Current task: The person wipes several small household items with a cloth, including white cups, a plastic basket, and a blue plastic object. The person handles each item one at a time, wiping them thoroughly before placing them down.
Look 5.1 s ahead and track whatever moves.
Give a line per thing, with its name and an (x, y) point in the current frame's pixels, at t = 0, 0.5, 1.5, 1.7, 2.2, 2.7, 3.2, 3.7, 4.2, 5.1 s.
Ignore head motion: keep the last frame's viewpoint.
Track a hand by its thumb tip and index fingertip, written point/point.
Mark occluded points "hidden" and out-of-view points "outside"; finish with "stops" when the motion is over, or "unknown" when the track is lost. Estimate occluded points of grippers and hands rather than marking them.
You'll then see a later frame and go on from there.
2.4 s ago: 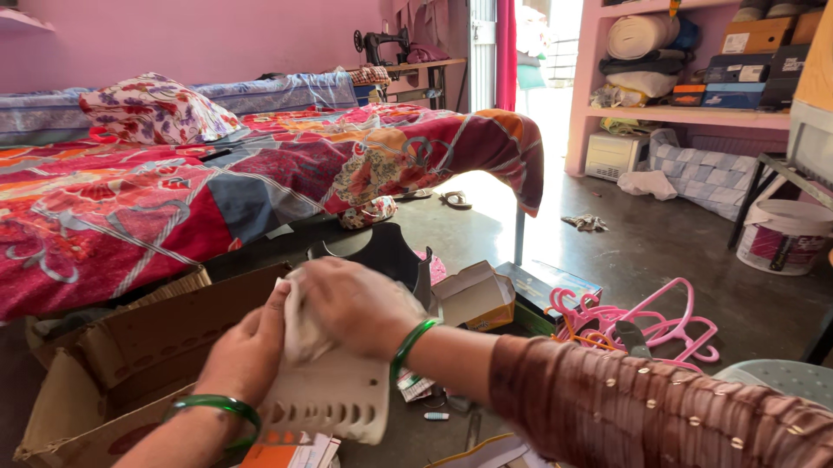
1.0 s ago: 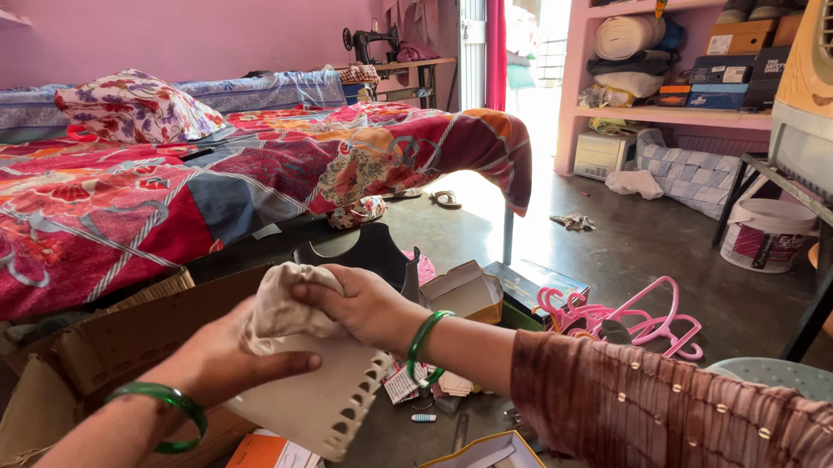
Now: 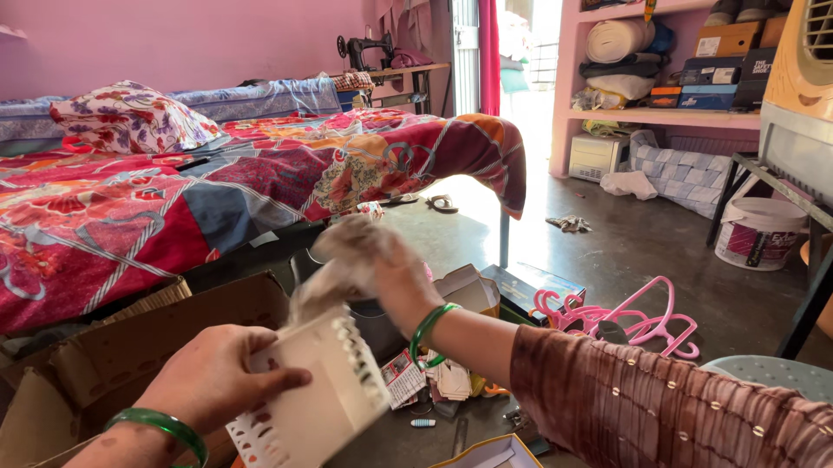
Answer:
white perforated plastic basket: (316, 387) (318, 371) (283, 364) (285, 400) (273, 452) (322, 449) (322, 436) (325, 409) (316, 394) (294, 365)
white wiping cloth: (338, 264) (326, 285) (326, 349) (312, 361) (295, 409) (305, 354) (295, 341) (317, 337) (329, 308) (376, 332)
left hand: (302, 379)/(272, 374) (311, 341)/(310, 315) (323, 390)/(318, 385) (303, 376)/(308, 398) (256, 401)/(254, 429) (307, 402)/(302, 417) (321, 415)/(284, 423) (319, 396)/(331, 377) (305, 388)/(313, 368) (266, 326)/(300, 325)
right hand: (362, 252)/(356, 238) (337, 288)/(338, 273) (321, 313)/(315, 322) (319, 352)/(310, 349) (308, 373)/(300, 375) (308, 328)/(286, 332) (295, 328)/(296, 315) (319, 292)/(313, 297) (332, 315)/(316, 315) (355, 300)/(329, 312)

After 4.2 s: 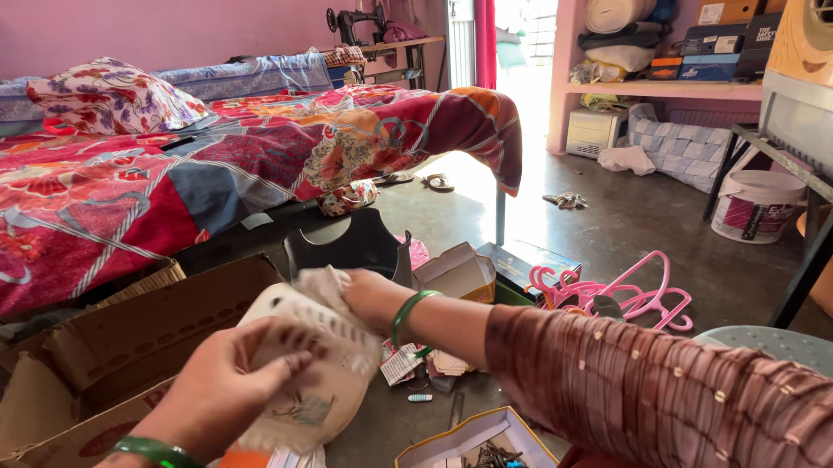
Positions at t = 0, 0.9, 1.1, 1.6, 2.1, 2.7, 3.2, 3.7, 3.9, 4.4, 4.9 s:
white perforated plastic basket: (310, 371) (284, 342) (271, 339) (267, 331) (259, 329) outside outside outside outside outside outside
white wiping cloth: (323, 286) (371, 310) (317, 253) (338, 271) (353, 364) outside outside outside outside outside outside
left hand: (299, 365)/(307, 345) (255, 302)/(291, 301) (254, 287)/(279, 293) (252, 279)/(279, 282) (241, 275)/(270, 283) outside outside outside outside outside outside
right hand: (326, 293)/(310, 294) (349, 278)/(323, 290) (334, 250)/(308, 256) (340, 257)/(319, 264) (337, 344)/(326, 348) outside outside outside outside outside outside

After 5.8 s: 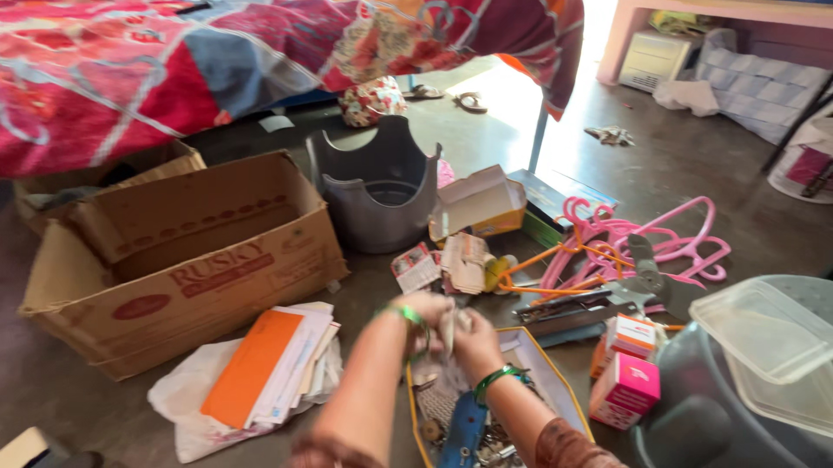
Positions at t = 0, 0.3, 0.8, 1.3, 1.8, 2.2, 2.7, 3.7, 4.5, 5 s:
white wiping cloth: (452, 335) (450, 395) (464, 350) (440, 339) (437, 322) (427, 329) (445, 329) (471, 331) (411, 300) (384, 314)
blue plastic case: (462, 429) (462, 429) (440, 367) (434, 370) (427, 354) (419, 327) (440, 334) (438, 348) (416, 307) (359, 303)
left hand: (452, 303)/(456, 317) (428, 363)/(432, 375) (431, 349)/(425, 368) (425, 327)/(422, 339) (418, 316)/(427, 318) (407, 317)/(414, 317) (426, 320)/(428, 318) (431, 326)/(430, 335) (419, 311)/(425, 312) (362, 304)/(368, 309)
right hand: (442, 317)/(444, 315) (463, 415)/(440, 401) (462, 358)/(458, 345) (437, 333)/(435, 327) (436, 324)/(447, 315) (424, 345)/(428, 334) (439, 337)/(442, 323) (467, 311)/(467, 298) (419, 309)/(417, 292) (384, 324)/(392, 301)

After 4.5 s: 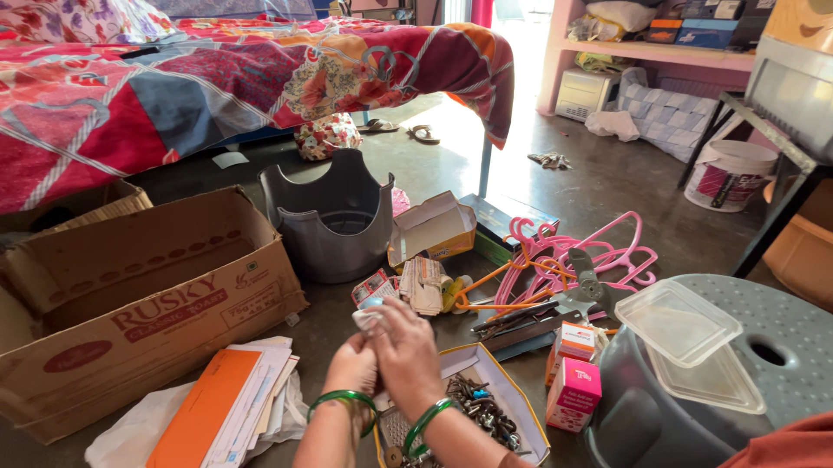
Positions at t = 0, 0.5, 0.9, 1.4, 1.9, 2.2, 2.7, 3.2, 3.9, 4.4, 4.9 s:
white wiping cloth: (368, 319) (343, 334) (370, 348) (262, 422) outside outside outside (387, 378) (436, 405) (438, 428) (416, 369)
blue plastic case: (375, 325) (319, 325) (335, 355) (212, 406) outside outside outside hidden hidden hidden hidden
left hand: (379, 330)/(386, 331) (324, 328)/(329, 333) (313, 337)/(329, 337) (244, 389)/(220, 406) outside outside (216, 449)/(205, 450) (373, 363)/(383, 355) (396, 351)/(407, 348) (388, 358)/(398, 353) (395, 350)/(397, 364)
right hand: (376, 326)/(374, 310) (343, 343)/(351, 321) (359, 333)/(352, 329) (245, 423)/(247, 415) outside outside (227, 449)/(220, 452) (385, 361)/(379, 360) (437, 432)/(431, 421) (451, 459)/(428, 427) (396, 352)/(393, 355)

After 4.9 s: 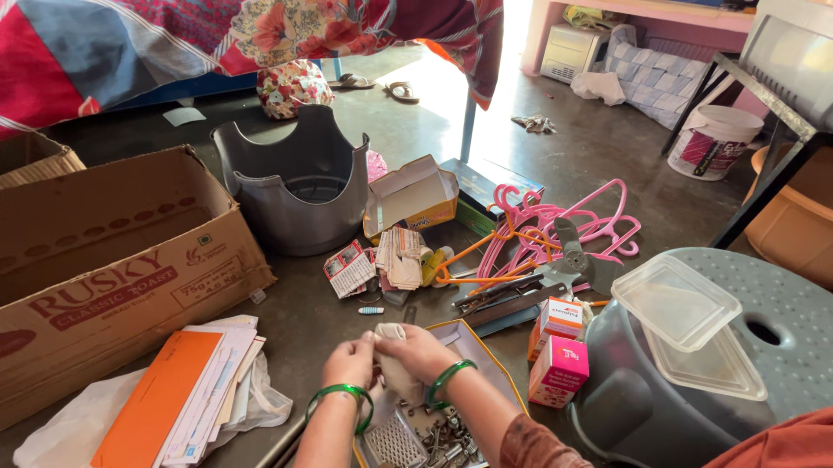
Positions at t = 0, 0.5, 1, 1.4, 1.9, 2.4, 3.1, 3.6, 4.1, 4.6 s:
white wiping cloth: (394, 358) (359, 360) (335, 337) (348, 370) (345, 371) (347, 366) (356, 341) (343, 340) (342, 345) (299, 371)
small white plug with yellow wire: (372, 341) (343, 322) (324, 329) (322, 328) (309, 330) (312, 330) (323, 338) (314, 338) (310, 362) (272, 386)
left hand: (371, 336)/(374, 349) (341, 316)/(329, 309) (334, 314)/(321, 318) (336, 316)/(334, 317) (316, 324)/(326, 319) (334, 335)/(328, 315) (340, 345)/(343, 333) (327, 356)/(320, 355) (321, 355)/(312, 355) (274, 402)/(264, 396)
right hand: (371, 341)/(369, 343) (333, 346)/(340, 341) (334, 353)/(346, 332) (324, 351)/(330, 342) (331, 335)/(322, 345) (332, 335)/(329, 347) (340, 322)/(345, 320) (323, 333)/(325, 338) (322, 340)/(326, 343) (272, 378)/(284, 368)

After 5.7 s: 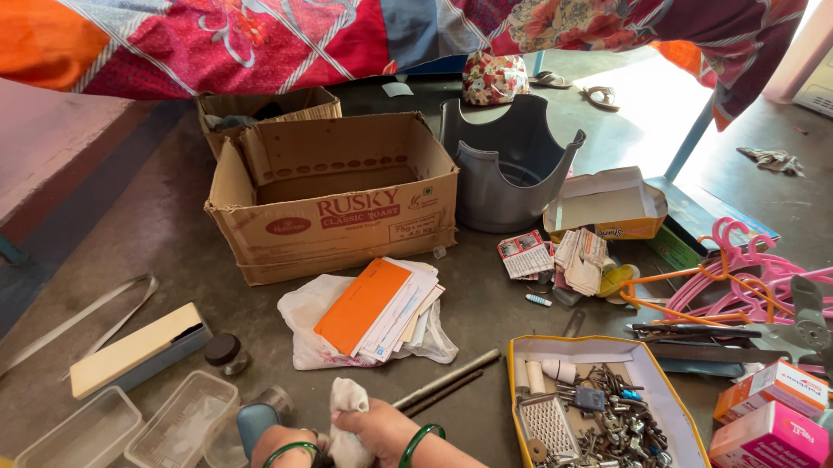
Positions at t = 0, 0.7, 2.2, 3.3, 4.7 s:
white wiping cloth: (348, 419) (373, 397) (528, 367) (524, 288) (518, 288)
white socket with pale wire: (560, 371) (560, 371) (535, 358) (498, 296) (489, 299)
left hand: (314, 436)/(291, 445) (345, 386)/(352, 381) (506, 312)/(519, 324) (505, 297)/(503, 301) (508, 292)/(498, 308)
right hand: (333, 414)/(330, 415) (359, 389)/(350, 387) (535, 365)/(537, 348) (535, 304)/(535, 298) (519, 303)/(527, 295)

